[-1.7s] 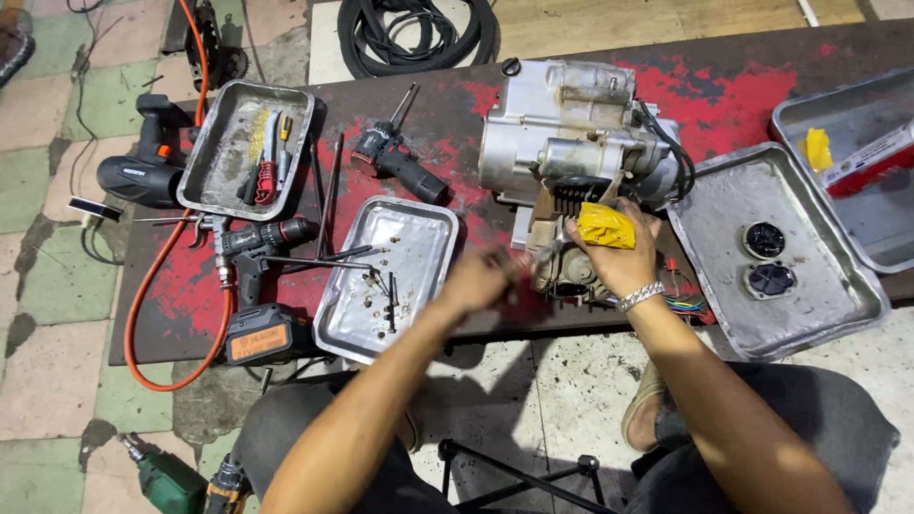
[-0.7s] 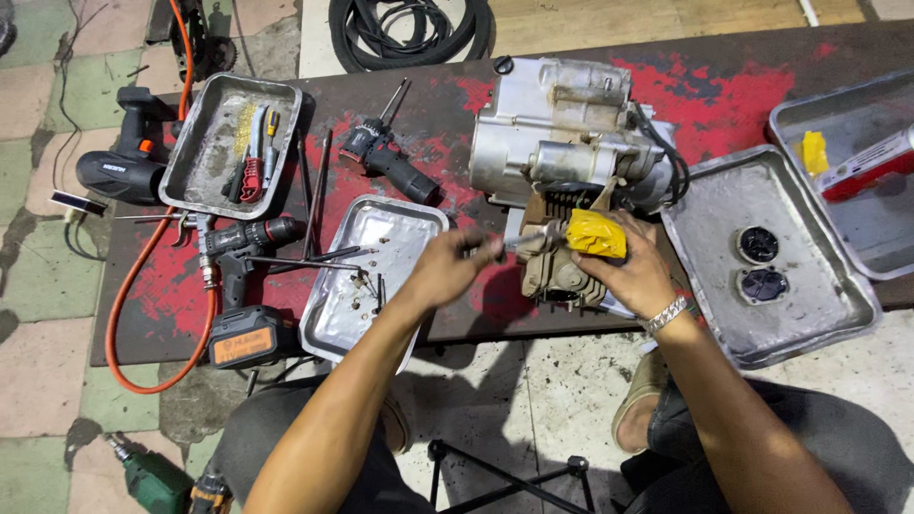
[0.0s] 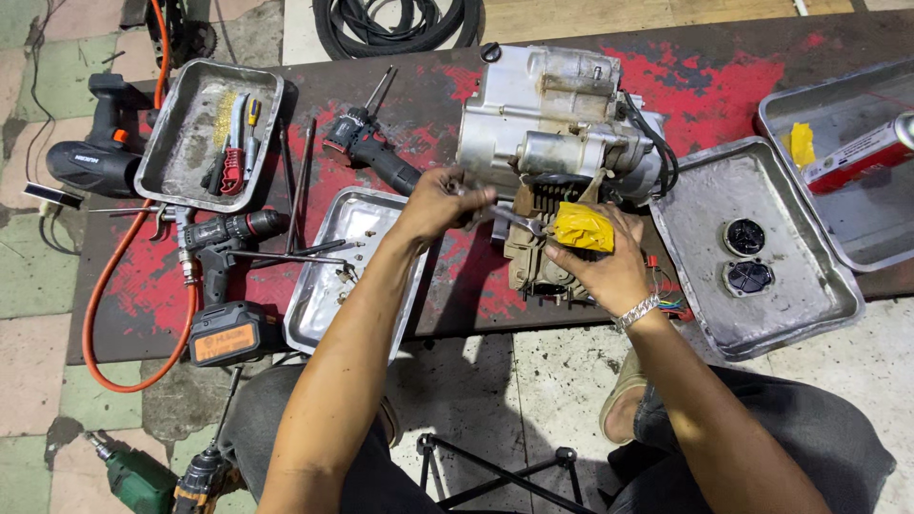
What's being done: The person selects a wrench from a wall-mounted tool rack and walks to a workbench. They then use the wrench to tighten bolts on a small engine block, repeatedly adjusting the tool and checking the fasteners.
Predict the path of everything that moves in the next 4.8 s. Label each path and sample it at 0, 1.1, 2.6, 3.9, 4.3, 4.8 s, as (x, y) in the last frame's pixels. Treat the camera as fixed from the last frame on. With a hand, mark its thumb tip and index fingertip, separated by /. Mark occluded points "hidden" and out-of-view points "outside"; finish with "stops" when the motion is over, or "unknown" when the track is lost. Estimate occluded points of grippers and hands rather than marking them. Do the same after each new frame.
silver combination wrench: (506, 216) (534, 267) (578, 317) (561, 314) (545, 296) (593, 265)
left hand: (493, 197)/(482, 198) (523, 281)/(521, 285) (541, 250)/(544, 235) (541, 268)/(538, 226) (532, 275)/(520, 236) (543, 288)/(532, 240)
right hand: (549, 255)/(582, 209) (562, 261)/(580, 218) (571, 288)/(565, 287) (560, 283)/(554, 285) (543, 276)/(539, 279) (594, 263)/(609, 257)

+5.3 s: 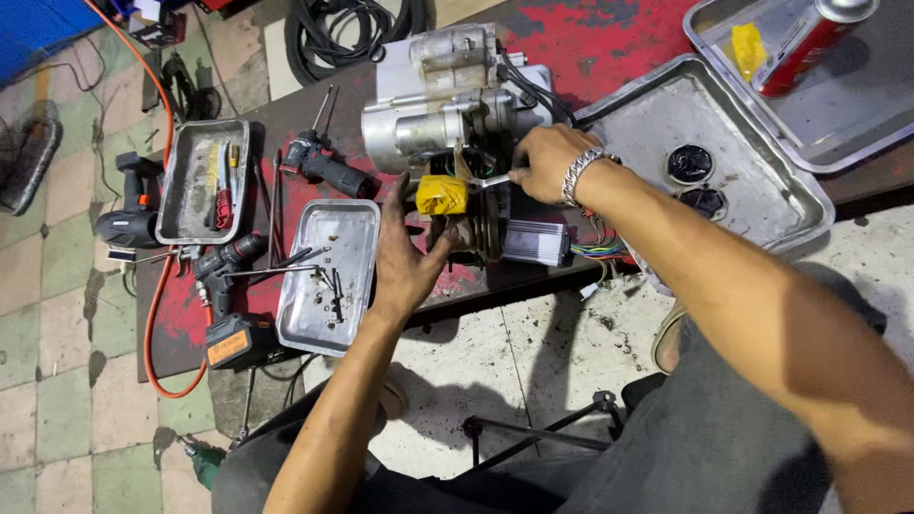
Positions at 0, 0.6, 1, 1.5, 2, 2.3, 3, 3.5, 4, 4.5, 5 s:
silver combination wrench: (501, 178) (493, 240) (540, 167) (535, 234) (512, 256) (503, 261) (563, 180) (550, 242) (565, 192) (556, 232) (554, 194)
left hand: (450, 230)/(405, 178) (487, 227)/(489, 224) (531, 200)/(540, 191) (514, 216)/(520, 222) (500, 229)/(501, 250) (499, 229)/(501, 245) (534, 190)/(542, 192) (528, 217)/(537, 231) (536, 198)/(544, 199) (528, 218)/(535, 223) (529, 202)/(535, 205)
right hand: (514, 178)/(522, 166) (492, 239)/(493, 245) (549, 158)/(565, 159) (544, 254)/(554, 253) (521, 282)/(520, 277) (511, 286)/(511, 283) (590, 173)/(595, 172) (561, 262)/(564, 264) (592, 189)/(597, 183) (570, 250)/(570, 241) (587, 181)/(586, 179)

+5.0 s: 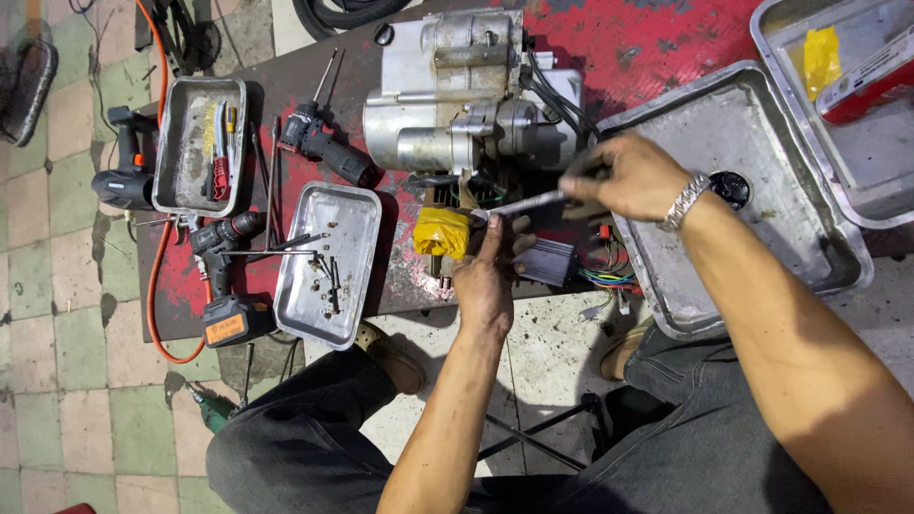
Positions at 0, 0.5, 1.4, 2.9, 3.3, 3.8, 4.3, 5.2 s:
silver combination wrench: (528, 204) (519, 259) (528, 239) (494, 263) (499, 259) (505, 309) (504, 312) (486, 296)
left hand: (493, 221)/(504, 219) (489, 235)/(496, 244) (491, 229)/(502, 234) (495, 273)/(491, 265) (499, 267)/(494, 262) (502, 333)/(494, 322) (502, 334)/(495, 321) (485, 319)/(472, 301)
right hand: (565, 195)/(568, 188) (536, 295)/(543, 283) (550, 258)/(554, 245) (478, 235)/(496, 241) (480, 228)/(495, 223) (478, 204)/(485, 185) (474, 212)/(469, 191) (483, 201)/(484, 186)

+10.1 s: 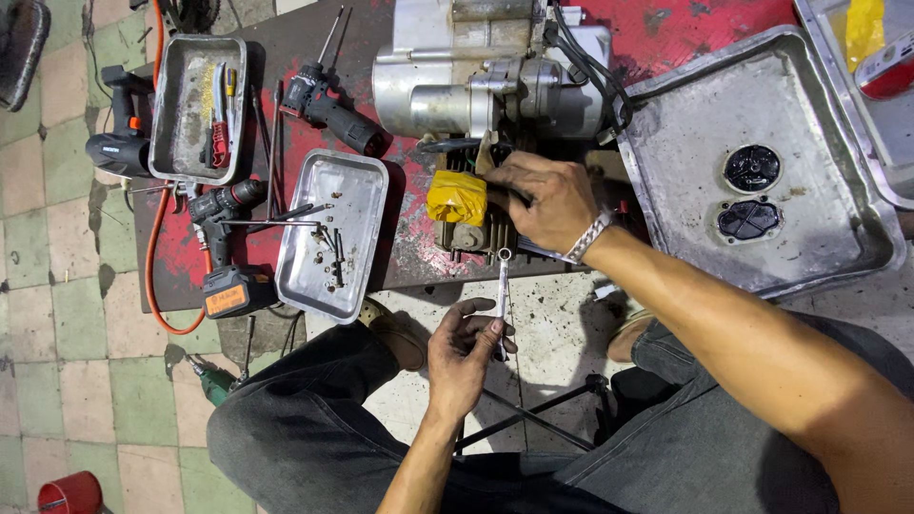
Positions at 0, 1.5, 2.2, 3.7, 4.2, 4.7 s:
left hand: (499, 324)/(492, 305) (505, 334)/(497, 315) (510, 332)/(502, 311) stops
right hand: (501, 193)/(489, 174) (506, 145)/(508, 125) (489, 199)/(493, 176) (493, 187)/(498, 171) stops

